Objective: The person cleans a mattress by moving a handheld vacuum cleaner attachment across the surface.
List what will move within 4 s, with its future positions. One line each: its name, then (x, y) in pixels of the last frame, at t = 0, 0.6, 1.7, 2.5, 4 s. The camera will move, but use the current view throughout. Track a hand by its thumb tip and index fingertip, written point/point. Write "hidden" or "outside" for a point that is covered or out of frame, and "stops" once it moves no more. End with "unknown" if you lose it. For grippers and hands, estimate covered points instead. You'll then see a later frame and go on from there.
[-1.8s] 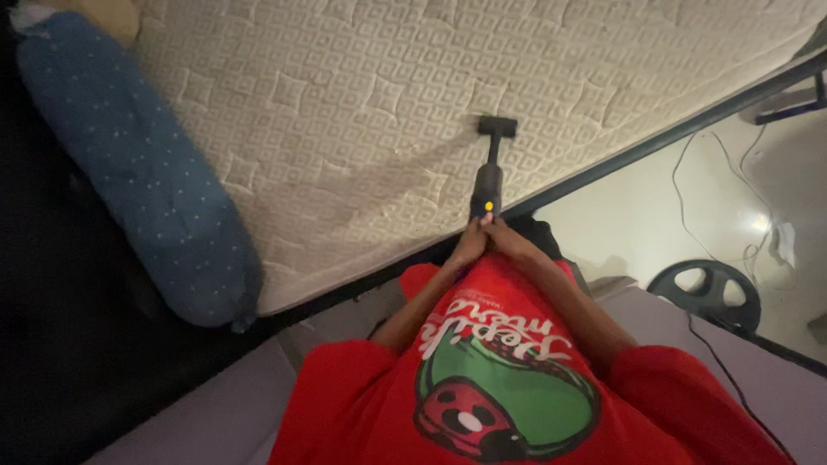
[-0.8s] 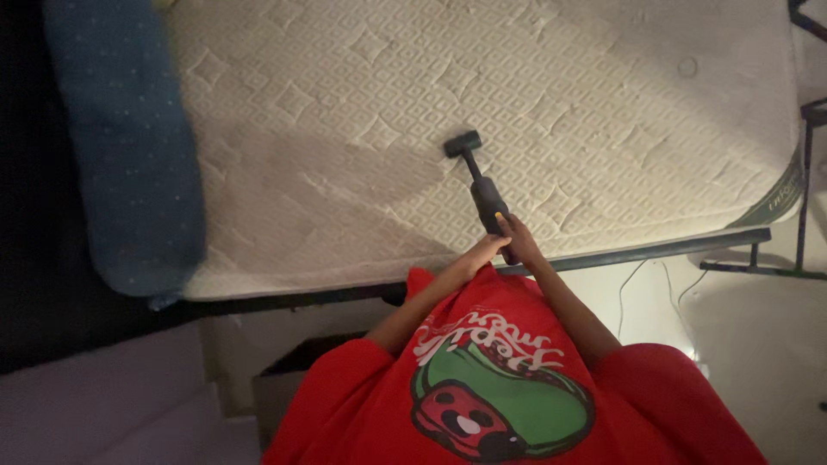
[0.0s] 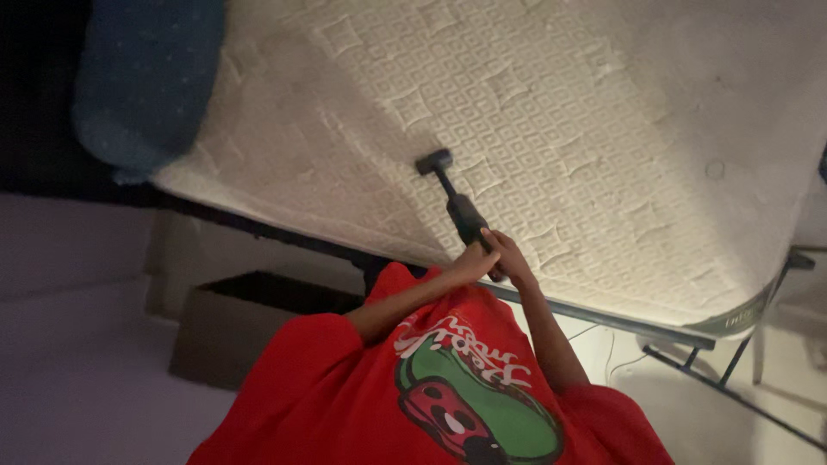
black handheld vacuum cleaner: (464, 216) (455, 204) (403, 180) (406, 206) (407, 192)
left hand: (500, 251)/(499, 261) (497, 217)/(489, 239) (448, 191)/(448, 205) (441, 214)/(451, 228) (444, 198)/(436, 207)
right hand: (485, 232)/(480, 240) (478, 213)/(475, 225) (416, 194)/(418, 201) (428, 214)/(423, 224) (429, 202)/(431, 213)

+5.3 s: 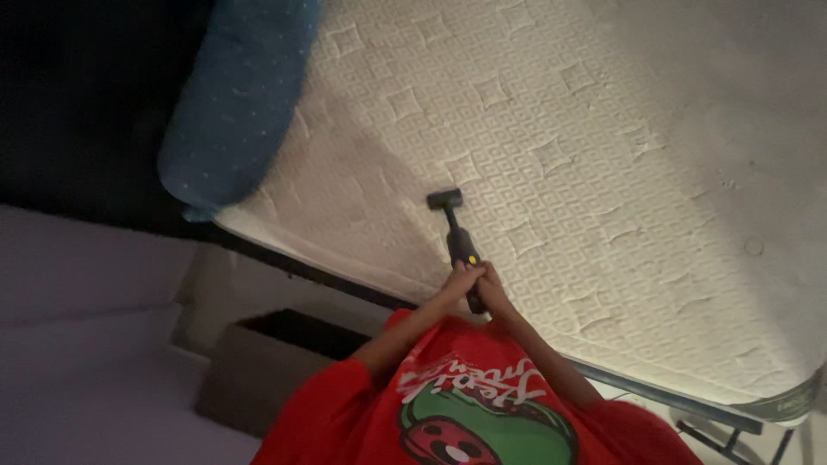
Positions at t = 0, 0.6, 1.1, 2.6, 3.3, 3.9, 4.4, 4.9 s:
black handheld vacuum cleaner: (461, 247) (456, 257) (471, 275) (517, 329) (528, 321) (530, 326) (531, 332) (564, 321)
left hand: (488, 261)/(474, 262) (477, 277)/(475, 277) (491, 304)/(483, 308) (479, 359)/(484, 358) (503, 372)/(498, 354) (491, 371)/(500, 350) (493, 378)/(515, 346) (500, 371)/(502, 334)
right hand: (472, 267)/(468, 269) (458, 280)/(452, 274) (471, 297)/(465, 292) (513, 348)/(507, 348) (516, 334)/(509, 337) (516, 341)/(510, 339) (513, 345)/(512, 344) (547, 327)/(542, 327)

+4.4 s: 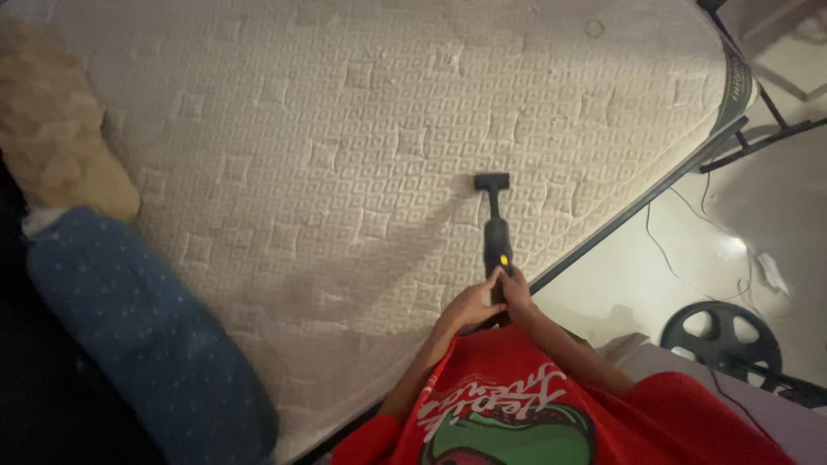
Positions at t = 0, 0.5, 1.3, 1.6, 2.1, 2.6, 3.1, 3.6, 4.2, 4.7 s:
black handheld vacuum cleaner: (498, 242) (509, 206) (514, 236) (530, 204) (527, 216) (504, 236) (511, 210) (478, 189) (460, 202) (483, 227)
left hand: (505, 309)/(497, 265) (507, 294)/(483, 265) (515, 269)/(512, 254) (519, 288)/(513, 275) (535, 288)/(521, 272) (533, 274)/(534, 267) (529, 246)/(526, 239) (520, 222)/(515, 214) (509, 217)/(493, 209) (531, 243)/(523, 240)
right hand: (498, 263)/(500, 261) (504, 224)/(502, 227) (510, 245)/(504, 251) (524, 221)/(525, 223) (530, 232)/(530, 235) (517, 247)/(510, 259) (522, 228)/(527, 249) (488, 201)/(498, 220) (469, 212)/(489, 224) (495, 240)/(510, 252)

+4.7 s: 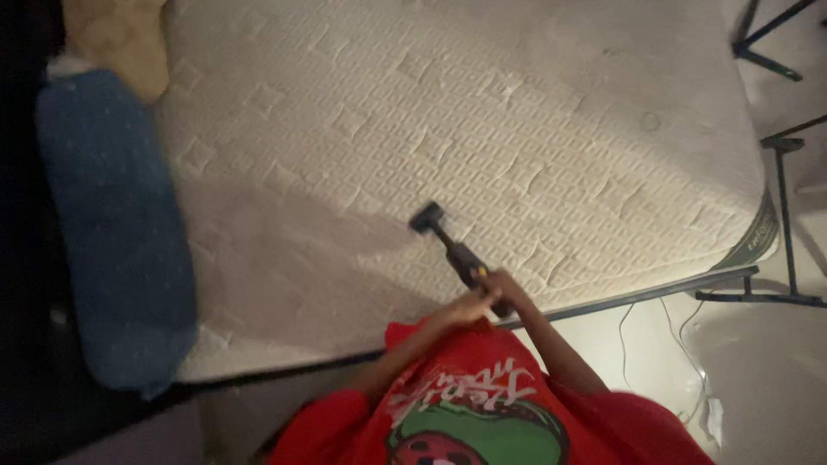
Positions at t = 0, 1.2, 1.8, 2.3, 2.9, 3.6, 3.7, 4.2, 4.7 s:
black handheld vacuum cleaner: (464, 261) (465, 279) (442, 279) (405, 258) (390, 259) (391, 257) (402, 263) (415, 257) (442, 276)
left hand: (504, 287)/(497, 284) (474, 299)/(468, 263) (466, 287)/(464, 272) (419, 258)/(410, 243) (407, 259)/(407, 248) (409, 254)/(404, 243) (420, 263)/(415, 256) (435, 253)/(428, 244) (463, 275)/(452, 262)
right hand: (471, 276)/(482, 291) (486, 285)/(502, 300) (498, 303)/(497, 298) (455, 275)/(453, 267) (437, 275)/(438, 267) (433, 268)/(441, 260) (447, 279)/(454, 274) (454, 269)/(465, 267) (473, 288)/(482, 288)

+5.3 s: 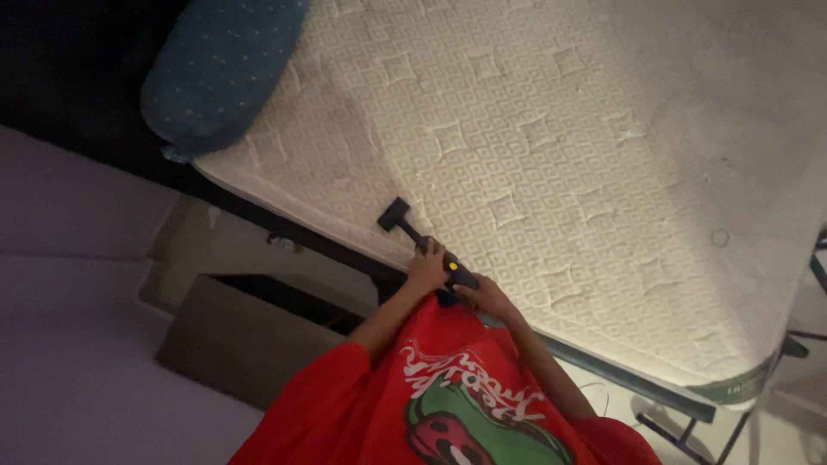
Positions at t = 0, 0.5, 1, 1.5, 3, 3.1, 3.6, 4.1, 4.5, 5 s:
black handheld vacuum cleaner: (437, 256) (421, 242) (367, 217) (336, 197) (309, 190) (325, 208) (317, 159) (356, 188) (341, 169) (353, 156)
left hand: (451, 276)/(446, 249) (438, 260)/(417, 225) (384, 235)/(371, 204) (351, 220)/(345, 196) (321, 214)/(321, 184) (331, 232)/(336, 203) (330, 183)/(332, 154) (351, 222)/(356, 214) (347, 205)/(349, 208) (366, 183)/(362, 189)
right hand: (456, 288)/(462, 292) (441, 259)/(449, 273) (384, 239)/(390, 251) (354, 227)/(362, 238) (330, 229)/(337, 230) (336, 244)/(340, 246) (334, 187)/(337, 196) (373, 209)/(366, 216) (343, 203)/(339, 198) (359, 186)/(358, 179)

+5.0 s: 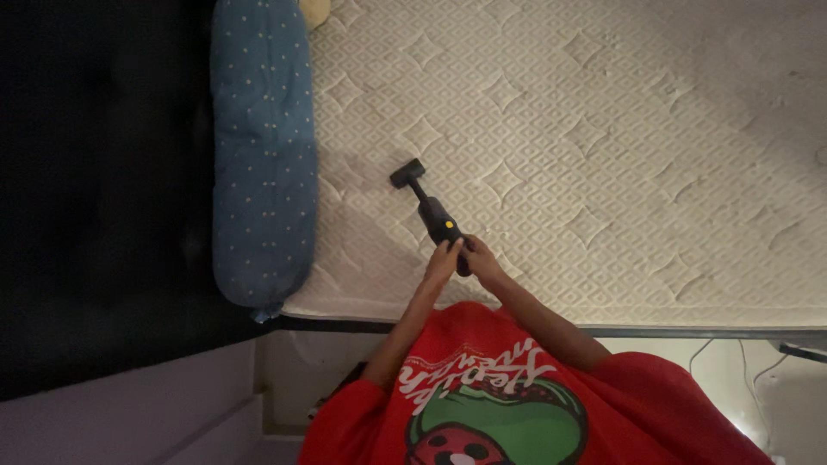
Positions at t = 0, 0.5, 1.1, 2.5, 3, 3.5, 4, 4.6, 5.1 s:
black handheld vacuum cleaner: (437, 218) (448, 233) (472, 243) (487, 266) (525, 244) (528, 257) (506, 279) (548, 270) (552, 263)
left hand: (461, 236)/(458, 242) (475, 256)/(473, 258) (489, 282)/(484, 277) (471, 301)/(467, 295) (524, 274)/(513, 274) (526, 283)/(525, 278) (483, 307)/(466, 301) (525, 293)/(513, 276) (533, 279)/(519, 259)
right hand: (457, 242)/(452, 236) (466, 271)/(459, 263) (478, 288)/(471, 280) (486, 298)/(479, 259) (516, 276)/(512, 247) (521, 281)/(517, 259) (492, 312)/(490, 282) (533, 288)/(539, 267) (534, 277)/(537, 254)

